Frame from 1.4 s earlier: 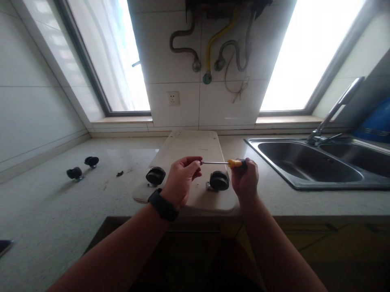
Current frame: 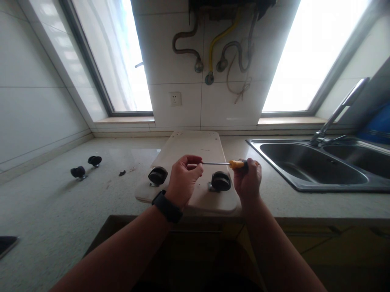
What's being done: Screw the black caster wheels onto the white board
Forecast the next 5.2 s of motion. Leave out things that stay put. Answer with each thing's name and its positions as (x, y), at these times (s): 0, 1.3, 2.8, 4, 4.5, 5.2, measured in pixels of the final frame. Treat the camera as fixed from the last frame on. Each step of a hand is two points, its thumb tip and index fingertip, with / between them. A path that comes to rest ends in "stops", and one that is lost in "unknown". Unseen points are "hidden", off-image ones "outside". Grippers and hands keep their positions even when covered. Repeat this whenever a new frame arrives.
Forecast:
yellow and black screwdriver: (233, 165) (234, 164) (263, 163) (231, 155) (236, 157) (236, 161)
small screw: (200, 164) (201, 162) (209, 181) (205, 185) hidden hidden
left hand: (204, 165)/(201, 160) (204, 168)/(201, 159) (200, 177)/(204, 179) (212, 174)/(218, 173) (217, 180)/(224, 177) (219, 182)/(225, 180)
right hand: (251, 158)/(252, 162) (253, 158)/(251, 163) (286, 145)/(302, 143) (228, 148)/(248, 122) (234, 150)/(255, 125) (234, 157)/(252, 127)

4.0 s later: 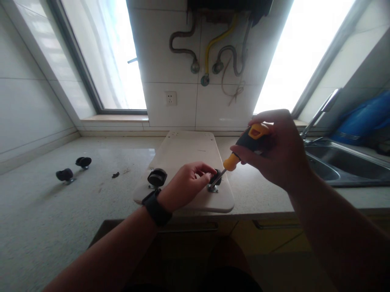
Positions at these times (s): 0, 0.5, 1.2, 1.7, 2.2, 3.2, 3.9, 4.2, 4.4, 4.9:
yellow and black screwdriver: (235, 159) (239, 161) (239, 165) (235, 162) (222, 154) (223, 154) (222, 155) (223, 159) (223, 157) (221, 156)
left hand: (213, 175)/(218, 174) (218, 182)/(224, 178) (220, 183)/(225, 181) (220, 183)/(222, 179) (222, 178)/(222, 177) (220, 177)/(219, 173) (219, 176)/(219, 171) (223, 177)/(217, 174) (221, 176)/(218, 173) (219, 175)/(223, 173)
right hand: (231, 153)/(251, 128) (236, 154)/(256, 131) (236, 160)/(254, 133) (229, 156)/(247, 133) (217, 140)/(221, 119) (218, 142)/(219, 124) (215, 143)/(221, 124) (212, 137)/(228, 129) (221, 137)/(213, 117) (222, 138)/(211, 116)

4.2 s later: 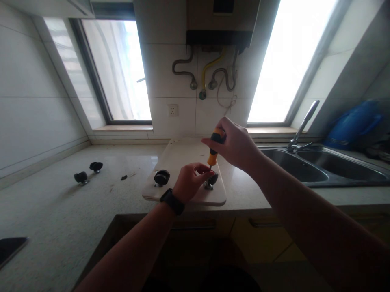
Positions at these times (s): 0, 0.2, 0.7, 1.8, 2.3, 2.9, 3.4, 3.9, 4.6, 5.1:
yellow and black screwdriver: (213, 156) (212, 154) (211, 154) (193, 161) (195, 175) (190, 179) (190, 179) (197, 182) stops
black caster wheel: (212, 178) (212, 177) (212, 177) (203, 184) (202, 192) (200, 193) (202, 193) hidden hidden hidden
left hand: (215, 172)/(212, 171) (214, 171)/(212, 170) (213, 171)/(216, 170) (199, 184)/(203, 183) (198, 194)/(201, 192) stops
right hand: (204, 140)/(216, 134) (210, 139)/(205, 126) (211, 140)/(204, 125) (186, 160)/(192, 145) (194, 177)/(197, 162) (195, 182)/(184, 164) (195, 183)/(183, 165) (187, 180)/(201, 179) (187, 178)/(201, 178) (189, 186)/(196, 178)

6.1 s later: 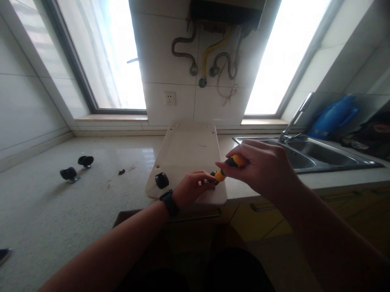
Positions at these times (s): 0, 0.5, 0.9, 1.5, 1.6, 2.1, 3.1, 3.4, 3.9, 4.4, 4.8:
yellow and black screwdriver: (223, 171) (219, 172) (221, 171) (216, 167) (218, 169) (220, 169) (222, 172) (221, 172) (221, 168) (218, 170) (221, 167)
right hand: (221, 162)/(232, 163) (227, 175)/(214, 166) (220, 172)/(221, 161) (226, 170)/(214, 154) (233, 167)/(212, 152) (225, 166)/(230, 164) (228, 177)/(216, 166) (223, 177)/(220, 166) (212, 164)/(227, 165) (224, 170)/(217, 160) (215, 166)/(232, 161)

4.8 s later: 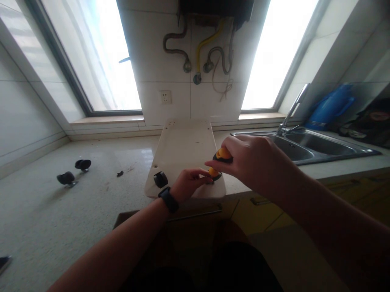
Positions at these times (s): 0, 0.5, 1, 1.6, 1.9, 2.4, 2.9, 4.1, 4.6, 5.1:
right hand: (211, 162)/(228, 157) (220, 173)/(208, 162) (217, 167)/(227, 161) (214, 160)/(227, 159) (225, 168)/(221, 167) (219, 172)/(227, 163) (218, 167)/(222, 158) (218, 169)/(217, 160) (219, 171)/(214, 166) (214, 168)/(213, 159)

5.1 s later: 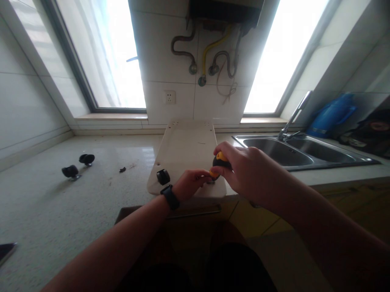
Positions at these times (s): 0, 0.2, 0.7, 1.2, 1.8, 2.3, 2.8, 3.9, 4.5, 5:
yellow and black screwdriver: (218, 165) (216, 163) (235, 156) (245, 182) (233, 185) (229, 184) (234, 185) (231, 197) (217, 211) (240, 186)
black caster wheel: (213, 176) (214, 176) (213, 174) (215, 173) (215, 175) (212, 178) (211, 179) (197, 178) (171, 180) (169, 180)
left hand: (211, 178)/(215, 179) (212, 178)/(214, 179) (216, 191)/(215, 167) (218, 199)/(215, 165) (219, 201)/(218, 167) (213, 204)/(216, 167) (211, 204)/(216, 170) (194, 190)/(202, 166) (159, 180)/(180, 163) (158, 176)/(158, 174)
right hand: (218, 167)/(217, 158) (216, 166)/(215, 156) (242, 138)/(240, 127) (232, 157)/(233, 161) (216, 163)/(218, 166) (214, 162)/(215, 168) (214, 161)/(216, 171) (214, 168)/(216, 179) (202, 177)/(203, 192) (232, 159)/(229, 164)

